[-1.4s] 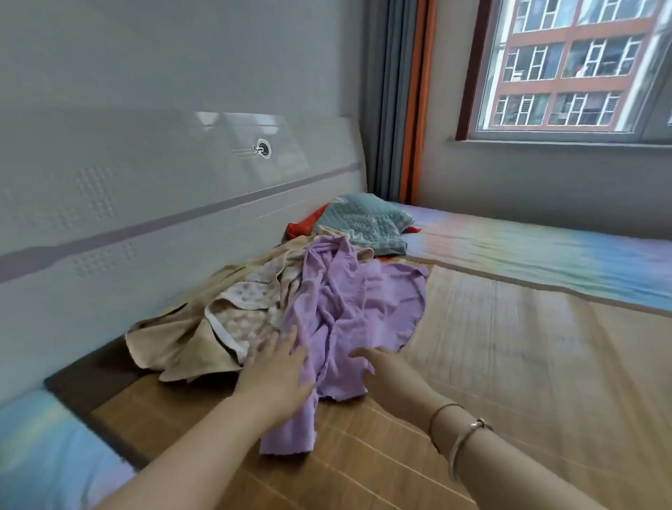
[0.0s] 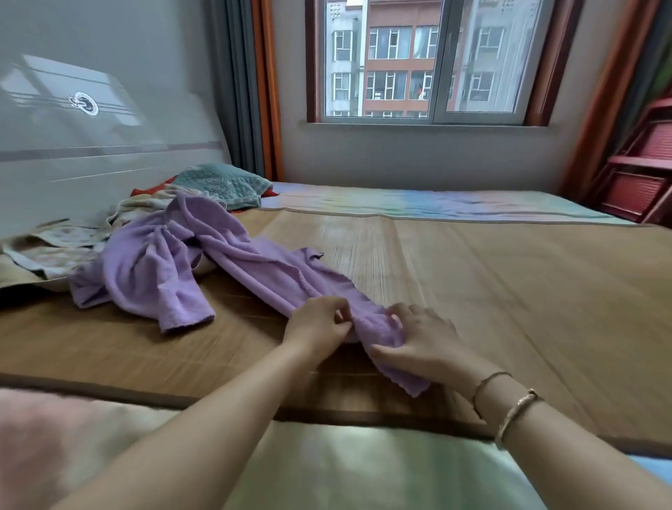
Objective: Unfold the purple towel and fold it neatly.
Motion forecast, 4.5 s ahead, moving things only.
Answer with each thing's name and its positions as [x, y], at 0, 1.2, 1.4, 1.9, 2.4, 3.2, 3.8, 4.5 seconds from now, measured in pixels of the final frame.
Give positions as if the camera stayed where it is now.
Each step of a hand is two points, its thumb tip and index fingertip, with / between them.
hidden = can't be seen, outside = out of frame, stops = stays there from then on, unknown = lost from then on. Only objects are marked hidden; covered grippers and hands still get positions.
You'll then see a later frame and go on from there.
purple towel: [236, 268] [256, 286] [291, 286] [400, 286] [399, 310] [392, 335] [449, 295] [481, 283]
left hand: [350, 315]/[350, 318] [339, 289]/[336, 295] [386, 280]/[378, 280] [505, 291]/[503, 286] [430, 281]/[419, 264] [438, 306]/[416, 296] [474, 259]/[454, 247] [523, 340]/[498, 307]
right hand: [370, 345]/[382, 314] [345, 300]/[351, 287] [395, 294]/[398, 279] [504, 264]/[504, 267] [485, 283]/[477, 269] [487, 308]/[482, 302] [535, 264]/[537, 254] [543, 320]/[561, 314]

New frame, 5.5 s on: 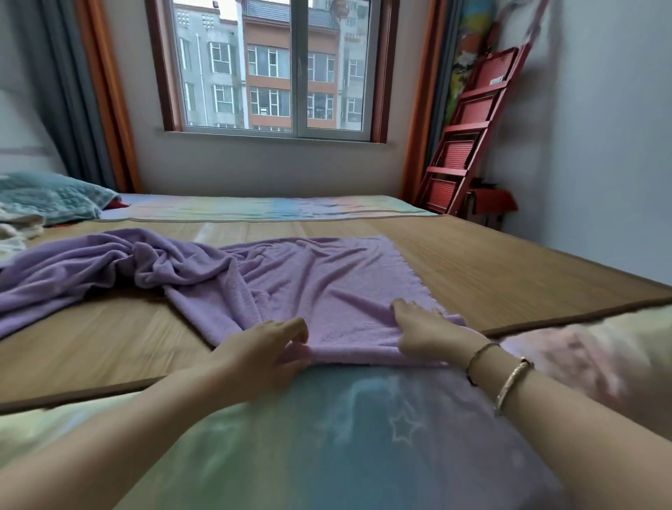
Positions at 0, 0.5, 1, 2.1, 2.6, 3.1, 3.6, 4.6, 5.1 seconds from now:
purple towel: [252, 289] [238, 273] [215, 283] [192, 314] [172, 324] [162, 326] [164, 327] [185, 296] [236, 305]
left hand: [309, 356]/[302, 341] [160, 327]/[184, 305] [124, 308]/[136, 300] [147, 270]/[160, 263] [114, 274]/[110, 276] [83, 290]/[82, 286] [81, 299]/[100, 296] [156, 252]/[158, 250] [285, 282]/[278, 267]
right hand: [412, 332]/[396, 318] [193, 323]/[198, 307] [198, 328]/[192, 323] [204, 262]/[207, 260] [165, 269]/[166, 265] [164, 267]/[171, 265] [182, 264]/[179, 262] [202, 248]/[196, 232] [307, 271]/[318, 261]

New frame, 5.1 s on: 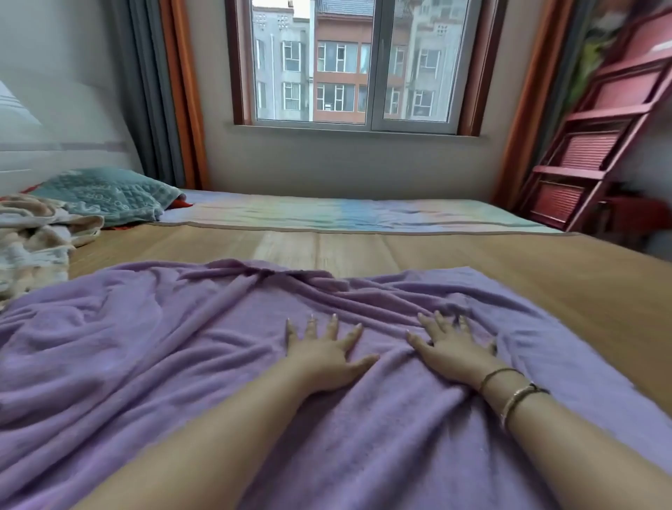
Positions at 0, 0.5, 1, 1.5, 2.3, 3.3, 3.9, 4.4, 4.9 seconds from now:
purple towel: [299, 379] [360, 374] [434, 372] [494, 374] [556, 418] [427, 315] [413, 339] [233, 364] [191, 395]
left hand: [377, 355]/[362, 320] [478, 340]/[467, 309] [609, 371]/[580, 338] outside outside [500, 290]/[479, 270] [410, 289]/[399, 273] outside outside
right hand: [407, 332]/[419, 311] [532, 311]/[520, 312] [620, 336]/[613, 316] outside outside [540, 273]/[542, 277] [437, 277]/[427, 265] outside/[31, 334] [18, 413]/[27, 374]

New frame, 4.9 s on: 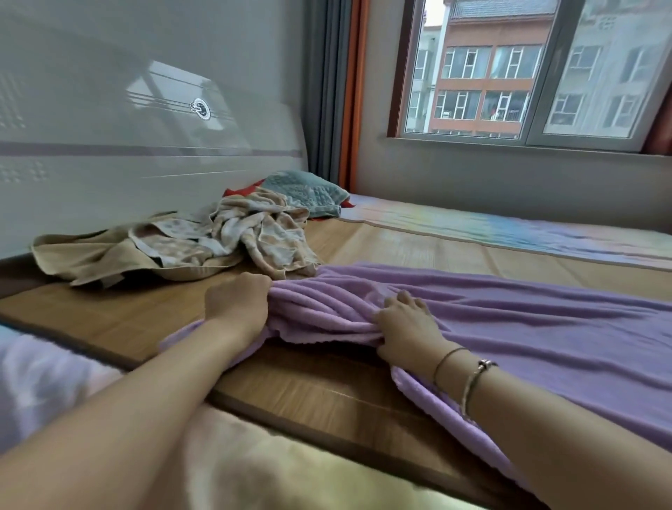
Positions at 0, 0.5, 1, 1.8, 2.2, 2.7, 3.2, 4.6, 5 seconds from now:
purple towel: [494, 352] [470, 368] [433, 342] [447, 348] [456, 358] [469, 360] [467, 366] [411, 323] [429, 320]
left hand: [262, 289]/[265, 287] [200, 314]/[199, 306] [294, 281]/[289, 281] [358, 307]/[361, 309] [383, 324]/[375, 326] [390, 317]/[365, 319] [347, 309]/[343, 313] [343, 267]/[342, 263] [418, 259]/[421, 258]
right hand: [374, 334]/[368, 311] [318, 312]/[324, 351] [364, 266]/[348, 259] [395, 293]/[408, 312] [385, 282]/[393, 289] [451, 320]/[451, 312] [421, 311]/[423, 316] [409, 268]/[409, 271] [472, 276]/[465, 264]

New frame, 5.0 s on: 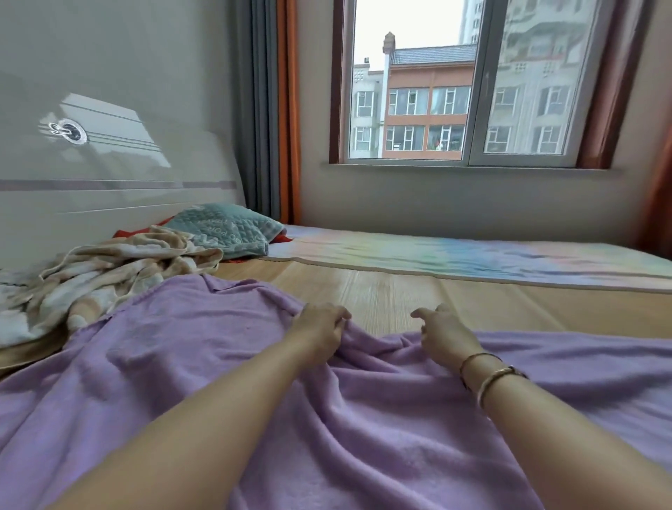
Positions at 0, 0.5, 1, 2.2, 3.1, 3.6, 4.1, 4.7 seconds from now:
purple towel: [368, 410] [372, 394] [386, 384] outside outside outside [492, 493] [268, 417]
left hand: [342, 317]/[349, 313] [323, 298]/[324, 295] [393, 343]/[380, 332] outside outside outside [561, 169]/[575, 118] [101, 268]/[134, 245]
right hand: [422, 333]/[412, 314] [436, 306]/[437, 299] [432, 326]/[433, 313] unknown

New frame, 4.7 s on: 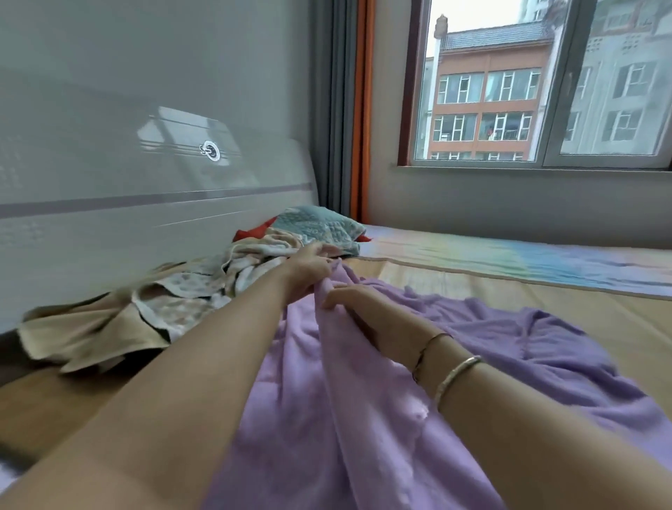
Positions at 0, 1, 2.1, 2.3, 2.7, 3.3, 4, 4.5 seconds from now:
purple towel: [420, 384] [401, 379] [393, 384] [392, 381] [411, 376] [396, 416] [472, 440] outside
left hand: [328, 272]/[342, 256] [205, 382]/[205, 379] [142, 418]/[120, 432] [119, 395]/[103, 414] [112, 406]/[105, 384] [498, 504]/[471, 461] outside outside
right hand: [322, 304]/[319, 302] [262, 377]/[272, 380] [136, 415]/[156, 428] [150, 405]/[160, 418] [180, 493]/[203, 433] [603, 455]/[633, 434] outside outside

